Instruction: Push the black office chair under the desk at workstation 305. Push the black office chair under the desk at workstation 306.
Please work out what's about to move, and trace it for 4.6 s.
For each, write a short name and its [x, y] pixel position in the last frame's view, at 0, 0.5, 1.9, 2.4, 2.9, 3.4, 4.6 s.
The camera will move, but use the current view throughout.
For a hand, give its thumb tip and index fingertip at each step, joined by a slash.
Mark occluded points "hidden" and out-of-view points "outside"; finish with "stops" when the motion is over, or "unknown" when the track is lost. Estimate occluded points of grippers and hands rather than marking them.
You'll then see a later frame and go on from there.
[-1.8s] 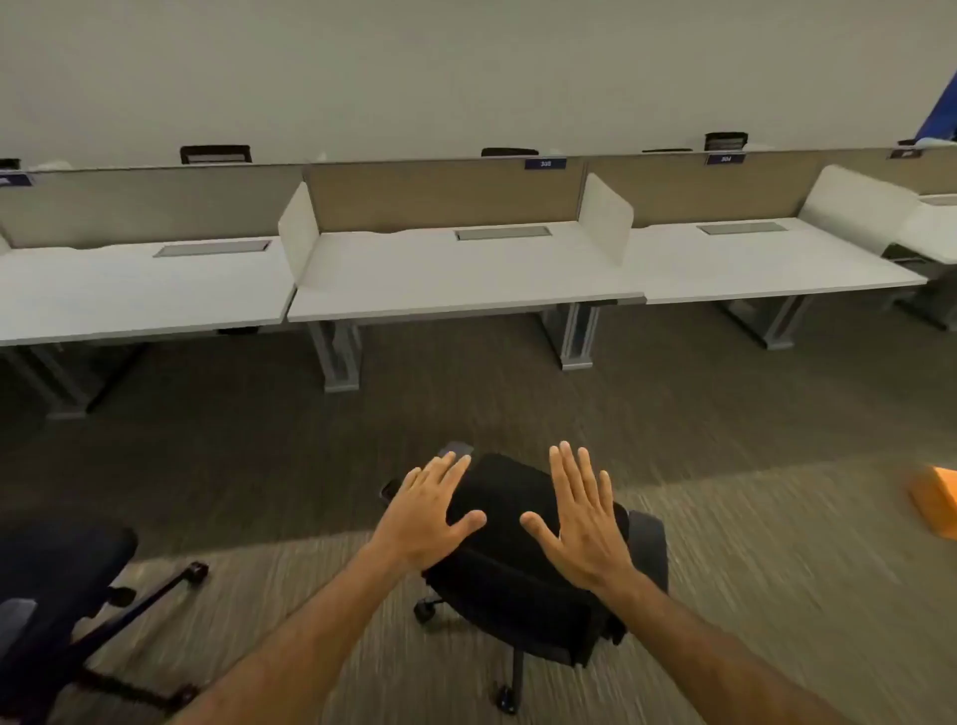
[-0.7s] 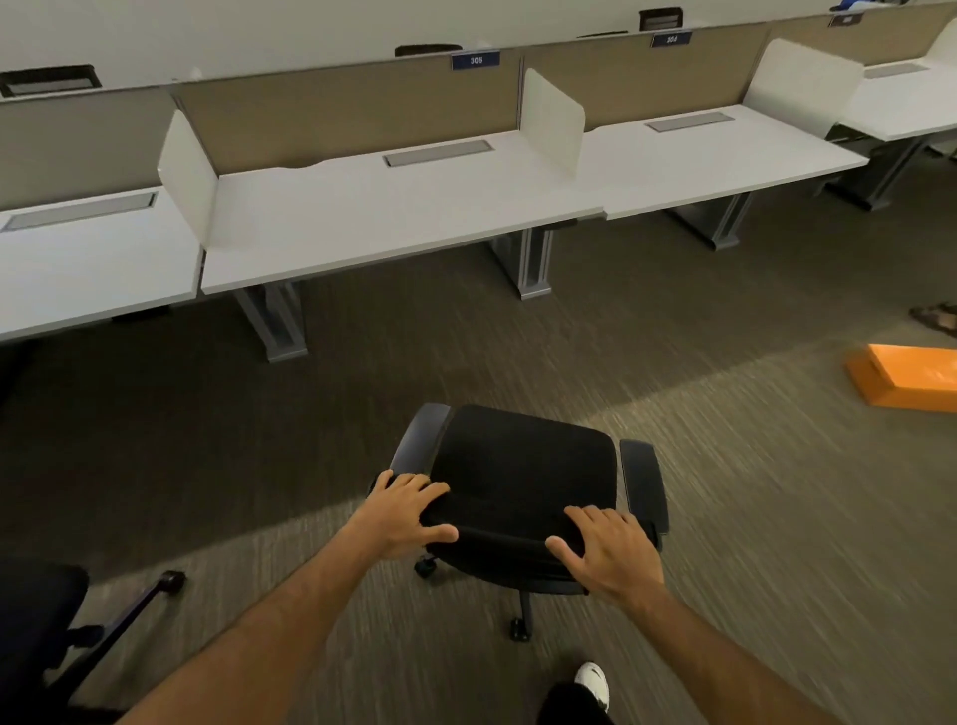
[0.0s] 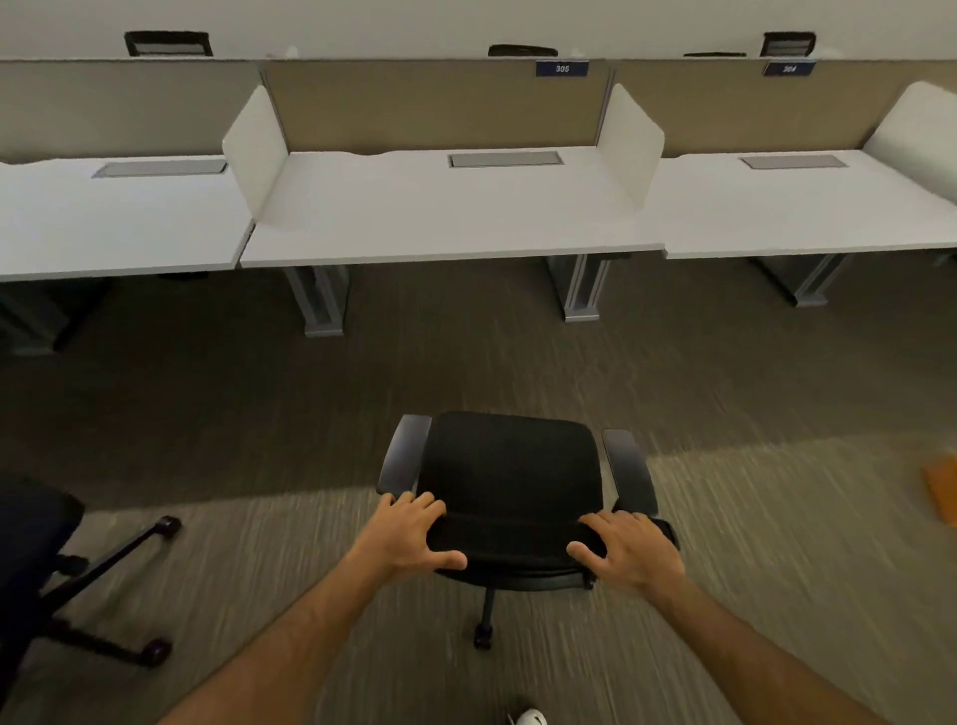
black office chair: [511, 511] [513, 448] [481, 329] [406, 345] stops
left hand: [468, 558]/[442, 520] [484, 466]/[454, 441] [450, 274]/[438, 284] [438, 243]/[424, 248] [354, 179]/[318, 184] [220, 235]/[120, 246] unknown
right hand: [569, 538]/[579, 517] [567, 445]/[577, 440] [516, 266]/[525, 277] [481, 238]/[485, 245] [376, 166]/[360, 168] [235, 199]/[167, 173] outside

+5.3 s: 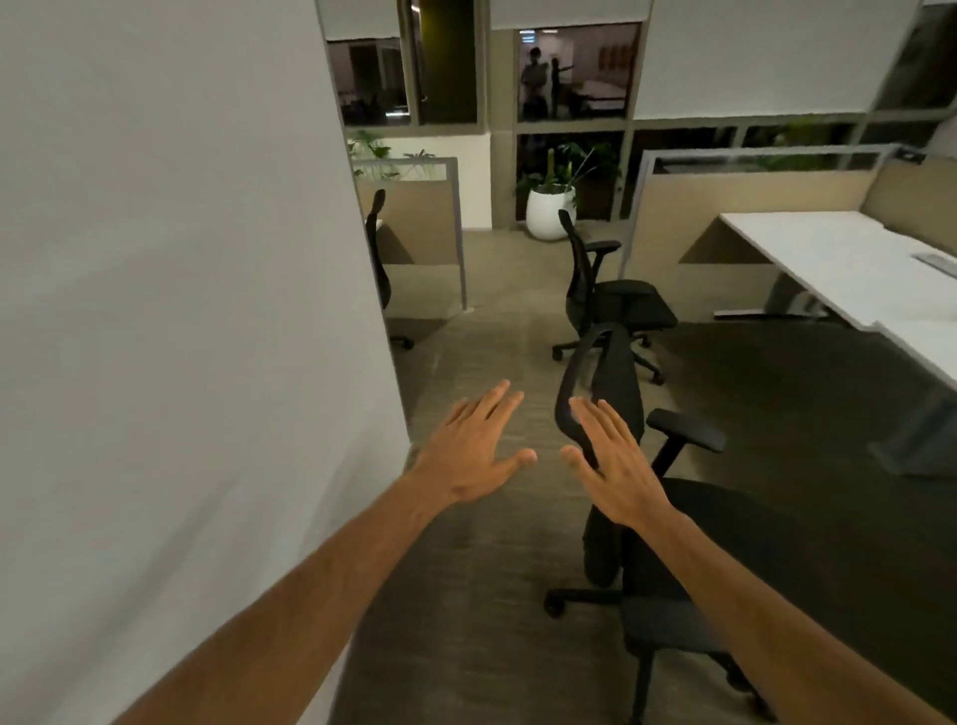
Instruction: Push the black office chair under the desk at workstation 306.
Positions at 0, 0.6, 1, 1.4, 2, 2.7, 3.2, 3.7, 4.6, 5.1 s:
black office chair with gray top rail: [658, 546] [658, 546] [658, 546] [661, 518] [663, 513] [712, 509] [788, 500] [869, 488] outside [933, 452]
left hand: [537, 441]/[519, 381] [591, 359]/[602, 330] [607, 369]/[630, 359] [595, 366]/[619, 368] [601, 347]/[626, 355] [658, 357]/[677, 365] [753, 360]/[765, 365] [850, 351]/[857, 359] outside outside
right hand: [565, 440]/[575, 396] [594, 384]/[613, 361] [600, 404]/[612, 390] [568, 388]/[600, 397] [576, 377]/[614, 402] [650, 390]/[688, 415] [777, 395]/[807, 426] [886, 392]/[918, 419] outside outside

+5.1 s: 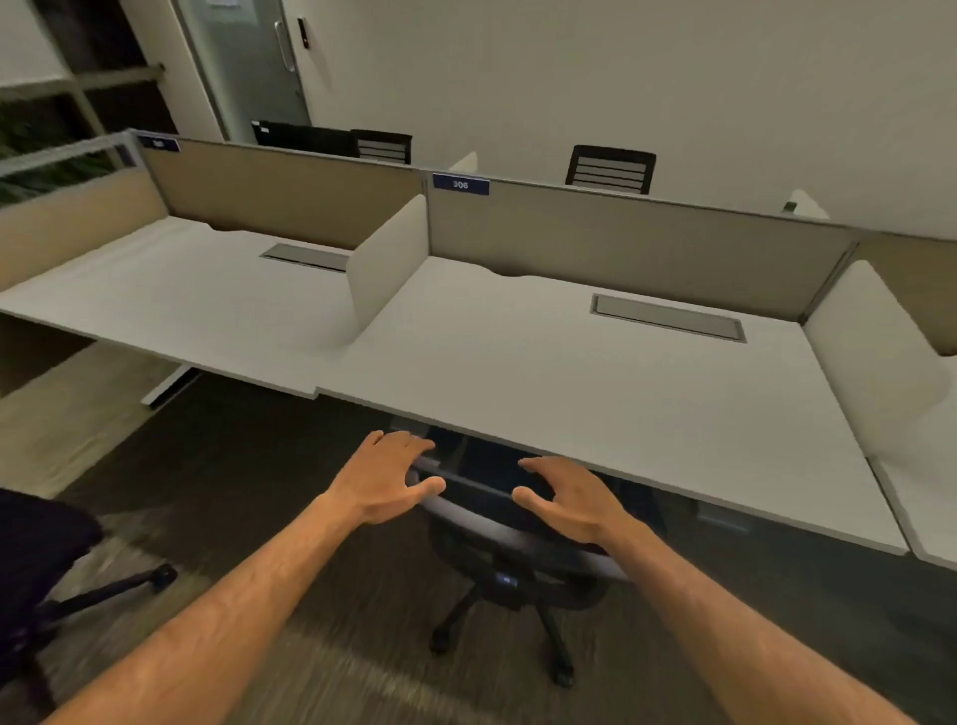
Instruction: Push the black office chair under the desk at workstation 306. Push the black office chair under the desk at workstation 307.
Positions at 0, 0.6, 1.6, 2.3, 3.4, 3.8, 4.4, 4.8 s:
black office chair: [37, 568] [37, 568] [37, 568] [37, 568] [37, 568] [37, 568] outside outside
left hand: [444, 480]/[433, 438] outside unknown
right hand: [515, 491]/[521, 460] outside unknown

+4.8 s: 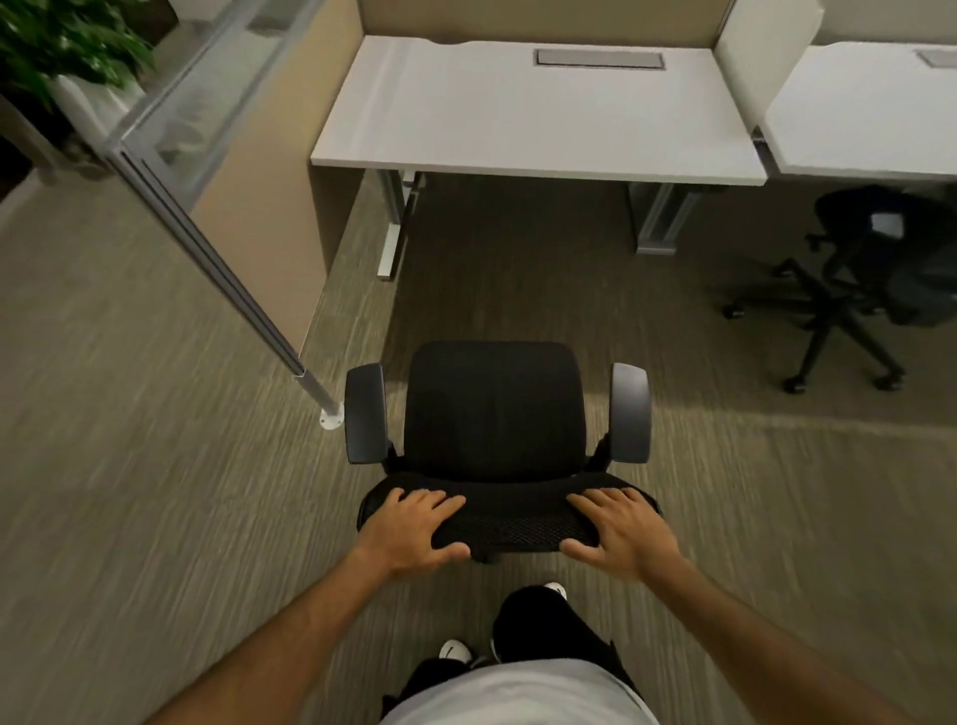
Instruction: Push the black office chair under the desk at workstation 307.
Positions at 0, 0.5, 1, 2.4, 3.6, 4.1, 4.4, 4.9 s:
black office chair: [498, 456] [509, 421] [519, 381] [496, 224] [473, 170] [468, 148] [484, 136] [484, 136]
left hand: [468, 544]/[459, 494] [488, 486]/[475, 446] [508, 415]/[491, 386] [475, 204]/[466, 204] [423, 163]/[426, 168] [442, 147]/[438, 155] [533, 95]/[536, 106] outside
right hand: [560, 538]/[571, 495] [575, 473]/[581, 448] [591, 391]/[592, 386] [538, 200]/[540, 204] [483, 197]/[489, 181] [482, 174]/[496, 164] [543, 121]/[564, 114] [813, 3]/outside

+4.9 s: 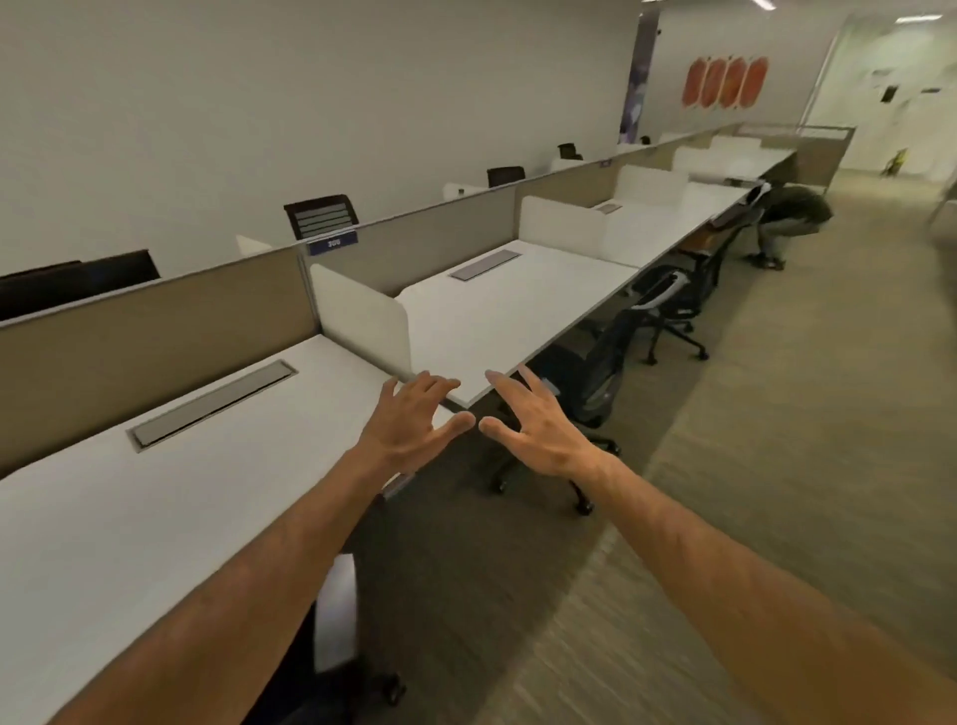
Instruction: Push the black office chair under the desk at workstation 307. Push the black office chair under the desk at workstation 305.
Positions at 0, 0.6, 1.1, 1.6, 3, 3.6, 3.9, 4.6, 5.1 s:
left hand: [464, 414]/[452, 383] [730, 352]/[707, 330] [801, 301]/[781, 296] [851, 287]/[830, 287] [862, 227]/[846, 230] [828, 212]/[811, 215] [808, 205]/[791, 209] [760, 206]/[743, 210] [746, 221]/[733, 222]
right hand: [469, 420]/[481, 371] [747, 356]/[758, 323] [819, 308]/[834, 296] [865, 298]/[875, 293] [869, 233]/[873, 231] [837, 206]/[829, 207] [811, 203]/[803, 204] [764, 207]/[756, 205] [753, 215]/[741, 214]

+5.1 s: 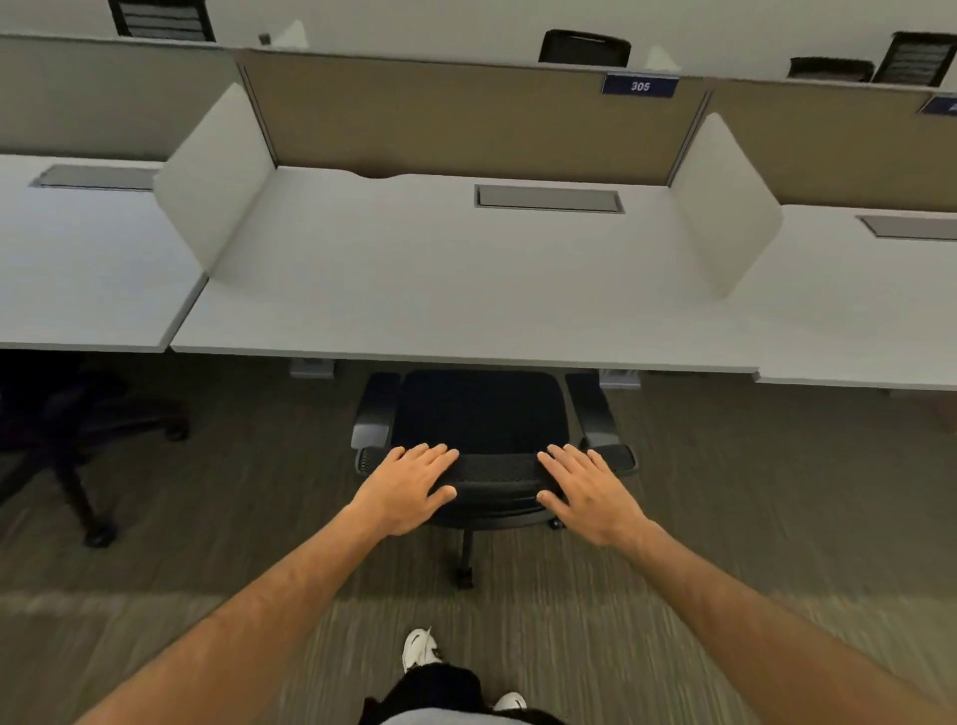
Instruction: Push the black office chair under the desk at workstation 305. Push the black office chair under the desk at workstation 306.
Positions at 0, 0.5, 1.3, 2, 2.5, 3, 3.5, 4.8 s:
black office chair: [486, 451] [485, 454] [480, 428] [470, 396] [470, 391] [458, 402] [458, 402] hidden
left hand: [452, 485]/[452, 446] [460, 476]/[449, 441] [445, 399]/[438, 391] [429, 346]/[425, 342] [428, 348]/[425, 344] [401, 307]/[391, 287] [202, 390]/[164, 367] outside
right hand: [541, 490]/[543, 450] [530, 464]/[542, 445] [512, 393]/[526, 398] [491, 340]/[508, 354] [491, 339]/[506, 355] [451, 302]/[453, 289] [253, 339]/[233, 307] outside

